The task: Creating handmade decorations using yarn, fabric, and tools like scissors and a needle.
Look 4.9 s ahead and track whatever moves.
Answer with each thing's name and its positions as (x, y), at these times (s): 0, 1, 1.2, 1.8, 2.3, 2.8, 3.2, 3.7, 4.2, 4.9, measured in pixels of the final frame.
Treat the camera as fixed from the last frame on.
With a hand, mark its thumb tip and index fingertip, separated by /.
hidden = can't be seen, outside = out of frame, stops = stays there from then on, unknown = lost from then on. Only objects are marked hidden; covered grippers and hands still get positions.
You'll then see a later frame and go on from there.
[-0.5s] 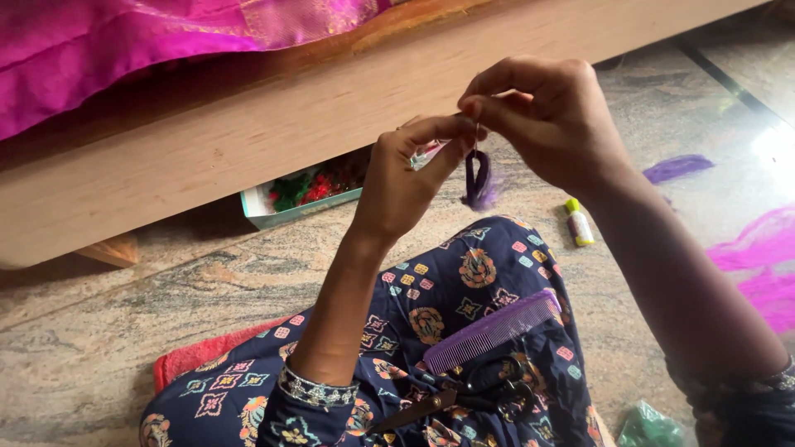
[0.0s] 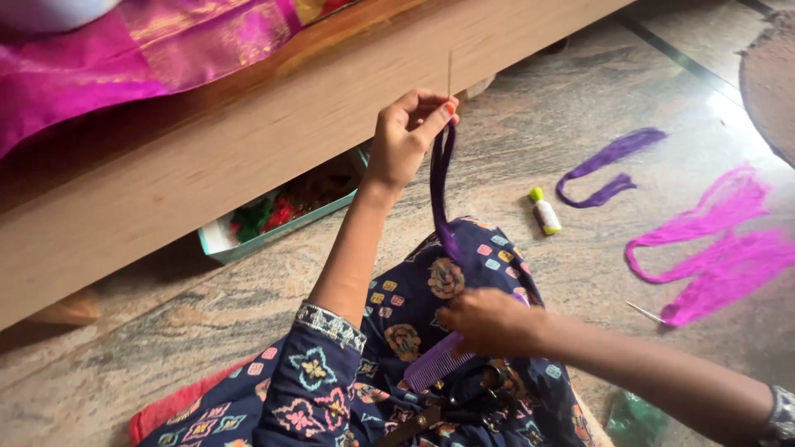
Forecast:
dark purple thread tassel on a needle: (440, 186) (468, 247) (464, 251) (456, 256) (444, 258) (448, 246) (443, 247) (444, 248) (442, 248) (453, 242)
purple plastic comb: (462, 343) (519, 211) (507, 238) (543, 194) (506, 260) (501, 275) (515, 236) (503, 233) (502, 241) (490, 297)
left hand: (448, 107)/(454, 109) (434, 271)/(436, 271) (434, 276)/(438, 272) (406, 293)/(412, 282) (404, 291)/(409, 283) (406, 290)/(408, 286) (407, 291)/(408, 288) (409, 293)/(410, 291) stops
right hand: (463, 337)/(458, 317) (522, 244)/(526, 243) (514, 246)/(510, 241) (540, 196)/(546, 197) (500, 264)/(498, 252) (494, 278)/(482, 260) (515, 247)/(497, 221) (513, 233)/(497, 207) (508, 252)/(484, 220) (478, 297)/(444, 275)

